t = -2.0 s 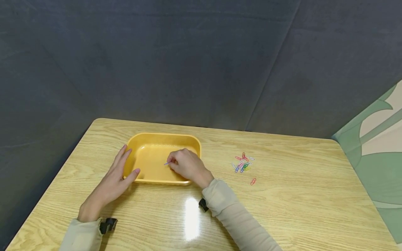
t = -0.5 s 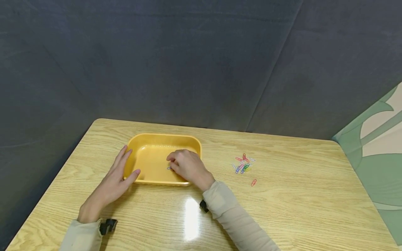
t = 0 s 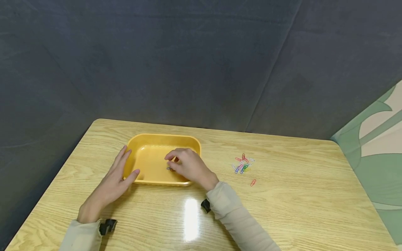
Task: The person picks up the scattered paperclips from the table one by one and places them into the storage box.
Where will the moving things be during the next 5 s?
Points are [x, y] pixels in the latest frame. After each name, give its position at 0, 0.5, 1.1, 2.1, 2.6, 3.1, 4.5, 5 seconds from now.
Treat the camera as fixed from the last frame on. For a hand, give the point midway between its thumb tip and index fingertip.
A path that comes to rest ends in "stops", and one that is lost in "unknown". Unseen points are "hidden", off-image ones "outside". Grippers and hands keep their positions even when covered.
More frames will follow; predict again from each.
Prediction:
right hand: [171, 162] [178, 162] [193, 164] [219, 167] [227, 169] [240, 171] [258, 177] [257, 179]

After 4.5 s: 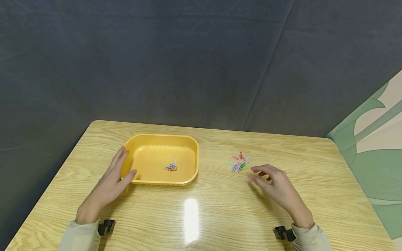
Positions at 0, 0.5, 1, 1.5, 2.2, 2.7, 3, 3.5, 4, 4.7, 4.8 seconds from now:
red paperclip: [250, 181] [250, 181] [250, 181] [250, 183] [247, 183] [244, 182] [242, 182] [237, 181] [233, 177] [223, 174] [221, 173]
right hand: [255, 175] [254, 178] [254, 180] [255, 185] [253, 184] [249, 183] [248, 183] [243, 183] [239, 178] [229, 176] [228, 175]

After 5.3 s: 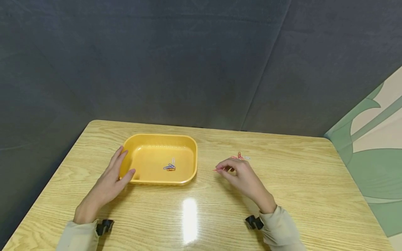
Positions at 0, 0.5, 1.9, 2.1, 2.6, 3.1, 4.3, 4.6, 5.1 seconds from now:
red paperclip: [216, 169] [210, 165] [188, 159] [185, 159] [176, 160] [170, 162] [166, 159] [167, 161] [168, 162]
right hand: [221, 172] [215, 167] [194, 161] [191, 160] [182, 162] [176, 163] [171, 159] stops

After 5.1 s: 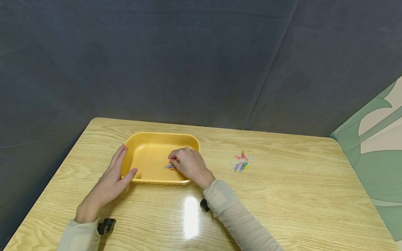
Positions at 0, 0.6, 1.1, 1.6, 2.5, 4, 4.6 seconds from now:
right hand: [174, 160] [173, 159] [176, 156] [183, 155] [195, 157] [236, 164] [252, 165]

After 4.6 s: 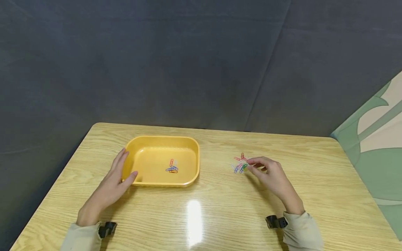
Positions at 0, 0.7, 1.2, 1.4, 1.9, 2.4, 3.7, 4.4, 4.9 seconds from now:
yellow paperclip: hidden hidden [247, 173] [246, 174] [245, 175] [243, 175] [241, 173] [237, 170] [231, 167]
right hand: [252, 166] [250, 173] [253, 177] [252, 178] [250, 180] [249, 181] [248, 176] [244, 171] [237, 169]

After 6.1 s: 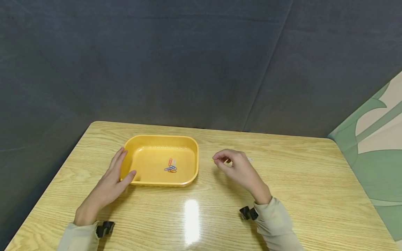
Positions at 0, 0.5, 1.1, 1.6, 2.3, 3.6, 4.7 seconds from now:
yellow paperclip: [213, 160] [204, 157] [195, 155] [186, 155] [178, 154] [167, 157] [165, 165]
right hand: [218, 161] [209, 158] [200, 157] [192, 156] [183, 156] [173, 158] [170, 165]

